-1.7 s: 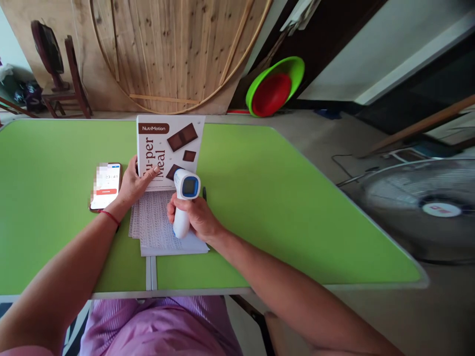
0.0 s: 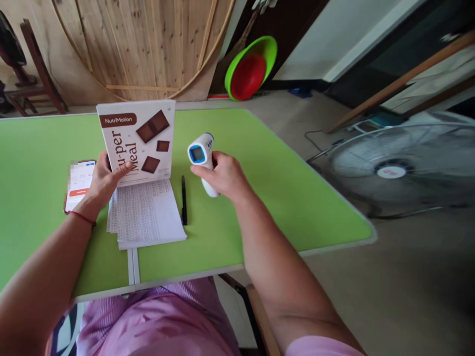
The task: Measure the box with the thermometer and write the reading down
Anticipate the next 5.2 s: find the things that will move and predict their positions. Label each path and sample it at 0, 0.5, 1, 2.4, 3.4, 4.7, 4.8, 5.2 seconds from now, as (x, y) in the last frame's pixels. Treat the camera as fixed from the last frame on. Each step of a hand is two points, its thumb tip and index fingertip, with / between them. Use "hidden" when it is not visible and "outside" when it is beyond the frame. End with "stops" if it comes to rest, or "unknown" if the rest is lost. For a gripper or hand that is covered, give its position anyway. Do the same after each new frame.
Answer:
white and blue infrared thermometer: (206, 163) (210, 174) (212, 170) stops
black pen: (184, 201) (184, 201) (184, 201) (212, 183) (202, 190) stops
right hand: (192, 169)/(201, 169) (200, 179)/(207, 177) (182, 183)/(187, 178) (178, 185)/(180, 187) (171, 188)/(174, 193) (174, 187)/(177, 192) stops

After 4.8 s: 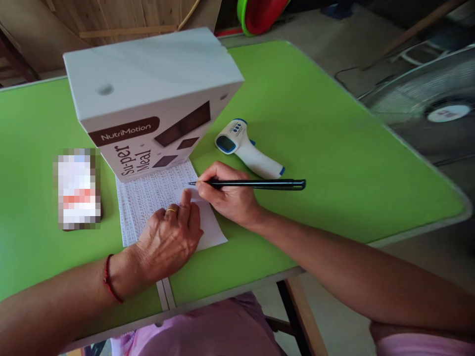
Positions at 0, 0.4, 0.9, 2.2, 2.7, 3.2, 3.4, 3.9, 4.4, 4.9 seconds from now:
white NutriMotion Super Meal box: (154, 122) (154, 122) (154, 122) (154, 122) (154, 122) (143, 128) (142, 121) (148, 132) (153, 137) (155, 135)
white and blue infrared thermometer: (247, 150) (247, 150) (247, 150) (247, 150) (247, 150) (236, 145) (234, 143) (206, 200) (204, 203) (202, 204)
black pen: (248, 183) (248, 183) (252, 182) (266, 194) (179, 226) (169, 232) stops
right hand: (198, 182)/(204, 188) (199, 183)/(204, 189) (201, 181)/(206, 187) (208, 176)/(210, 176) (197, 200)/(189, 204) (217, 160)/(234, 139) (223, 154)/(230, 147) (205, 205)/(185, 195) (202, 205)/(183, 199) (199, 212)/(182, 198)

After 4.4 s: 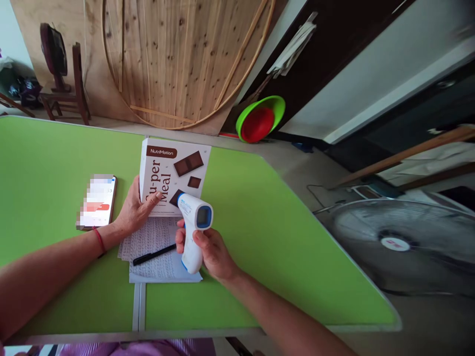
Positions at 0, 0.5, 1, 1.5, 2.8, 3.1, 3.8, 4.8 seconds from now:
white NutriMotion Super Meal box: (173, 178) (175, 177) (169, 171) (170, 168) (174, 174) stops
white and blue infrared thermometer: (194, 228) (192, 228) (227, 210) (263, 205) (228, 214) stops
black pen: (158, 253) (158, 253) (158, 253) (158, 253) (158, 253) (174, 246) (230, 225) (226, 231)
left hand: (159, 192)/(154, 182) (161, 193)/(155, 182) (159, 184)/(153, 177) (158, 181)/(153, 172) (159, 192)/(150, 162) (173, 213)/(174, 196) (178, 247)/(186, 238) (176, 248)/(188, 238)
right hand: (192, 229)/(179, 226) (189, 232)/(179, 225) (208, 213)/(208, 210) (243, 203)/(238, 207) (199, 229)/(197, 223) (191, 238)/(191, 241) (198, 225)/(201, 226) (194, 224)/(198, 231)

